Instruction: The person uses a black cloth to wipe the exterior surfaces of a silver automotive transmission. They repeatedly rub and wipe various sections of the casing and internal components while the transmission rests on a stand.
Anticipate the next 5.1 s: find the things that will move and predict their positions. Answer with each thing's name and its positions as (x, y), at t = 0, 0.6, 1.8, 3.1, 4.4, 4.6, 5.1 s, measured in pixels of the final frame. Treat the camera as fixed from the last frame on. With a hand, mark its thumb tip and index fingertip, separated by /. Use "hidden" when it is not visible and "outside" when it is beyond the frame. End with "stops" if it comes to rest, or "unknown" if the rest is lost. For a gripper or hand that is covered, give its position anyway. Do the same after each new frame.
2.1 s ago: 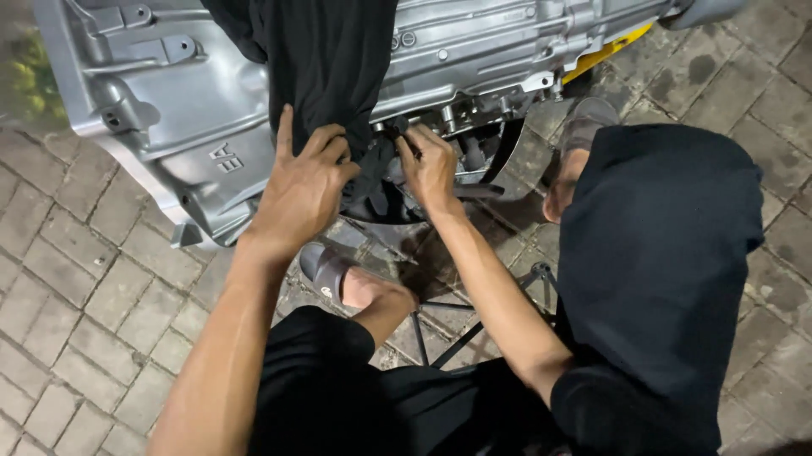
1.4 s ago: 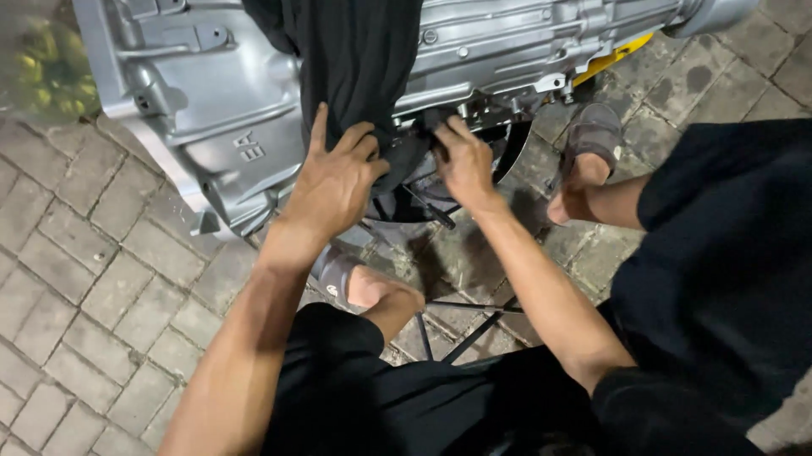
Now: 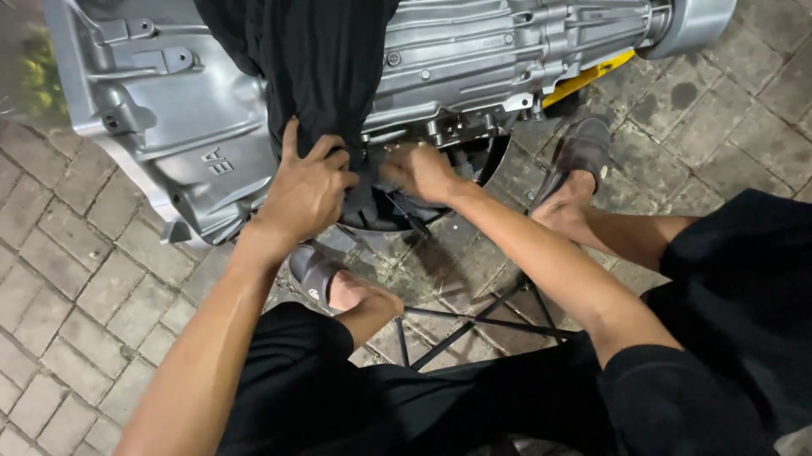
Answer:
black cloth: (322, 76) (315, 70) (326, 66) (328, 76) (337, 93) stops
left hand: (340, 185)/(350, 191) (338, 191)/(350, 187) (345, 184)/(360, 187) (350, 187)/(357, 190) (363, 205)/(375, 192) (361, 205)/(375, 190) (368, 203)/(385, 184)
right hand: (378, 182)/(380, 177) (416, 152)/(428, 132) (378, 168)/(377, 133) (364, 177)/(398, 128) (402, 180)/(392, 135) (405, 181)/(392, 138) (426, 173)/(415, 131)

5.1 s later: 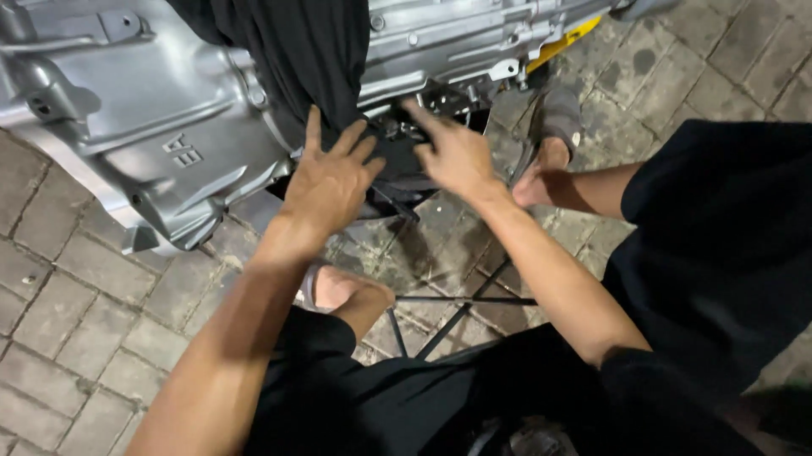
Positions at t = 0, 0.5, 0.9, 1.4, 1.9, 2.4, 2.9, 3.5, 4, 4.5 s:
black cloth: (311, 63) (309, 46) (307, 40) (268, 70) (308, 64) (303, 80) (321, 68) (326, 63) (306, 36) (305, 62)
left hand: (361, 185)/(378, 163) (389, 158)/(410, 147) (386, 147)/(401, 142) (284, 159)/(258, 148) (377, 192)/(362, 167) (297, 133)/(317, 135) (345, 102)/(358, 95) (379, 106)/(388, 106) (408, 199)/(425, 156) (384, 186)/(392, 150)
right hand: (419, 148)/(405, 103) (455, 138)/(446, 89) (440, 152)/(437, 113) (427, 155)/(424, 150) (427, 165)/(426, 161) (397, 203)/(382, 187) (475, 145)/(431, 146) (443, 226)/(425, 211) (444, 134)/(446, 131) (402, 144)/(414, 122)

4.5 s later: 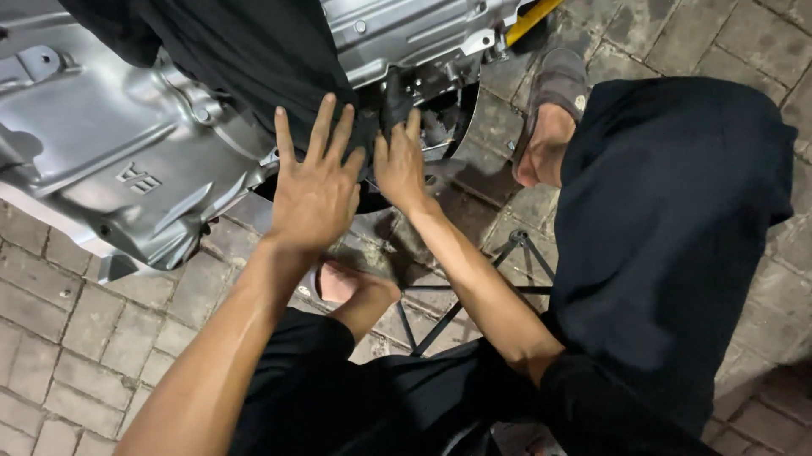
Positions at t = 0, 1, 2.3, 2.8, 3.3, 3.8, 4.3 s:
black cloth: (260, 63) (264, 48) (279, 65) (244, 32) (220, 65) (233, 84) (243, 98)
left hand: (355, 187)/(359, 148) (362, 187)/(363, 154) (356, 185)/(359, 150) (346, 171)/(344, 147) (217, 156)/(215, 124) (280, 215)/(263, 167) (286, 207)/(287, 169)
right hand: (381, 134)/(391, 109) (399, 129)/(411, 110) (378, 134)/(386, 109) (360, 162)/(368, 140) (345, 168)/(338, 166) (353, 135)/(364, 140) (355, 156)/(371, 152)

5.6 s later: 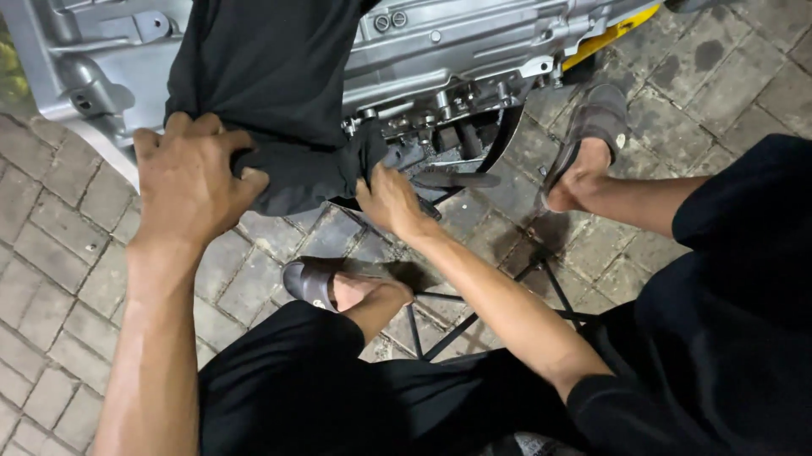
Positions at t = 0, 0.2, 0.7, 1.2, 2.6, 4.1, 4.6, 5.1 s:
black cloth: (269, 89) (273, 91) (286, 104) (289, 110) (285, 89) (287, 51) (286, 46) (306, 23)
left hand: (256, 173)/(248, 146) (260, 182)/(249, 155) (274, 201)/(278, 176) (282, 199)/(286, 176) (283, 198)/(283, 173) (304, 210)/(314, 177) (308, 208)/(314, 180) (371, 226)/(388, 198)
right hand: (360, 179)/(374, 188) (367, 190)/(380, 200) (366, 177)/(373, 170) (376, 173)/(386, 169) (407, 90)/(395, 89) (380, 106)/(407, 109) (410, 108)/(420, 108) (482, 138)/(487, 127)

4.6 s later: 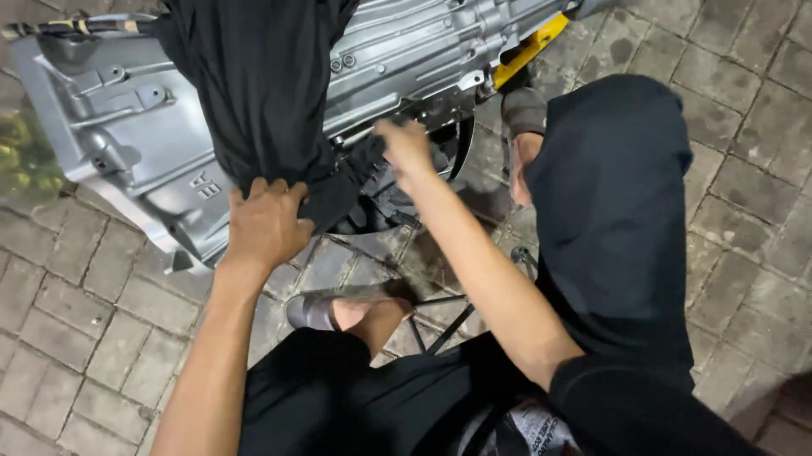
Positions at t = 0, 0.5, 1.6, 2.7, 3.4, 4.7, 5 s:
black cloth: (264, 91) (277, 74) (271, 61) (274, 61) (294, 43) (285, 41) (279, 45)
left hand: (301, 223)/(303, 200) (359, 230)/(369, 204) (349, 223)/(353, 196) (367, 197)/(376, 175) (371, 189)/(381, 173) (377, 188)/(384, 176) (383, 183)/(387, 175)
right hand: (375, 127)/(385, 127) (444, 146)/(447, 137) (394, 129)/(386, 129) (383, 137)/(400, 119) (396, 140)/(415, 104) (408, 135)/(417, 136) (421, 137)/(426, 132)

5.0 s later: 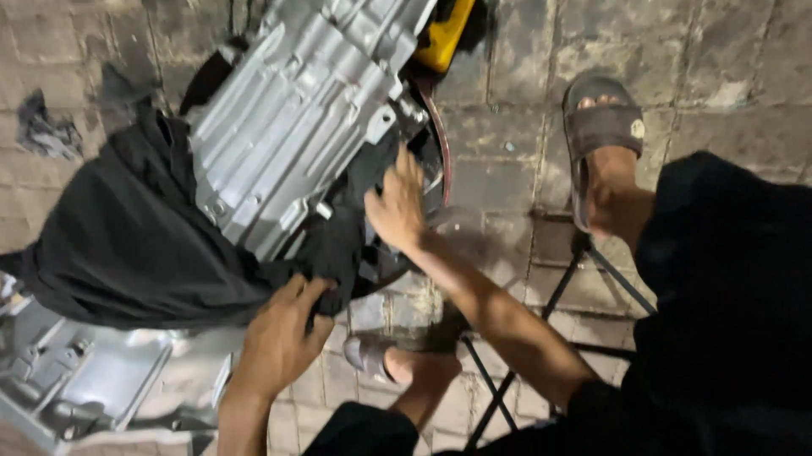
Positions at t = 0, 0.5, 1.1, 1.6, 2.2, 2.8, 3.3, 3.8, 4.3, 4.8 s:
black cloth: (142, 243) (153, 259) (172, 317) (109, 373) (130, 336) outside outside outside (46, 271) (94, 314)
left hand: (326, 315)/(334, 290) (322, 348)/(325, 313) (253, 412)/(249, 376) outside/(9, 450) (211, 338)/(117, 324) outside outside outside (36, 230)/(5, 230) (216, 368)/(162, 323)
right hand: (367, 198)/(373, 184) (345, 243)/(351, 235) (365, 434)/(359, 418) outside (472, 398)/(459, 368) (464, 445)/(428, 397) outside/(419, 424) outside/(414, 435) (490, 454)/(472, 420) (479, 443)/(477, 421)

